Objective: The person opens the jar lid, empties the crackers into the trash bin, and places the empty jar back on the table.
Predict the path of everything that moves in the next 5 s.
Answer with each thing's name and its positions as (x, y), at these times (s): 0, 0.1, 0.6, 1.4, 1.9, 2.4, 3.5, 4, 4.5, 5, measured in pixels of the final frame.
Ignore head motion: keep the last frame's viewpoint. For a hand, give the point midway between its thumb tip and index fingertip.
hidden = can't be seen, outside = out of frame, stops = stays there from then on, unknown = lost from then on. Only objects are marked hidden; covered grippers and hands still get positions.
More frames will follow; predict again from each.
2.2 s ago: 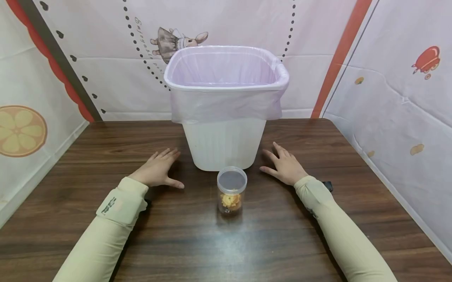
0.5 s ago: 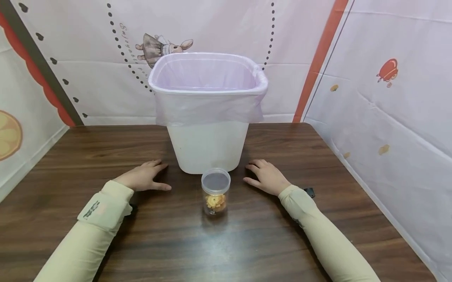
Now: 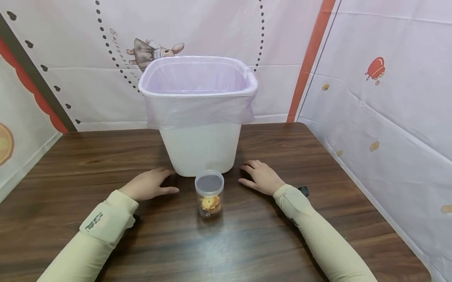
left hand: (173, 182) (174, 184) (191, 193) (201, 192) (202, 190) (208, 192) stops

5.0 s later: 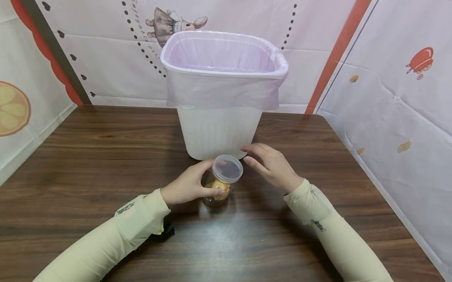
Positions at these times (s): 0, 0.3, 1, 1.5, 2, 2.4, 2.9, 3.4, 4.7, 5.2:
right hand: (240, 154) (234, 155) (221, 160) (218, 164) (222, 167) stops

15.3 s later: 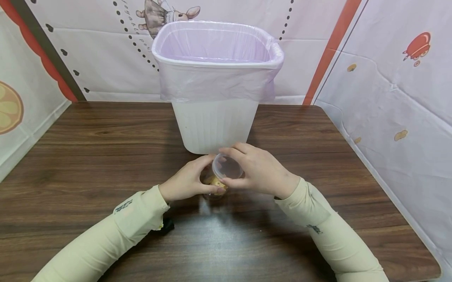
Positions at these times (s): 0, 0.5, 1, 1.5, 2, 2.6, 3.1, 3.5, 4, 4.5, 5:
translucent round jar lid: (228, 167) (228, 167) (228, 167) (228, 167) (227, 166) (228, 166) (228, 167) (228, 167) (228, 167) (228, 165) (234, 158)
right hand: (219, 166) (219, 166) (220, 167) (216, 167) (219, 166) (220, 167) (219, 166) (220, 167) (220, 167) (219, 164) (225, 157)

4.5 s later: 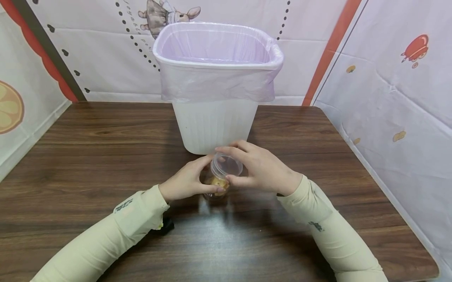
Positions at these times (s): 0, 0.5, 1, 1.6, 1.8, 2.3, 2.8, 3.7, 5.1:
translucent round jar lid: (227, 164) (234, 157) (251, 146) (254, 146) (255, 145) (258, 144) (262, 143) (267, 143) (274, 147)
right hand: (219, 163) (225, 157) (241, 143) (243, 144) (245, 144) (249, 143) (255, 142) (260, 143) (269, 146)

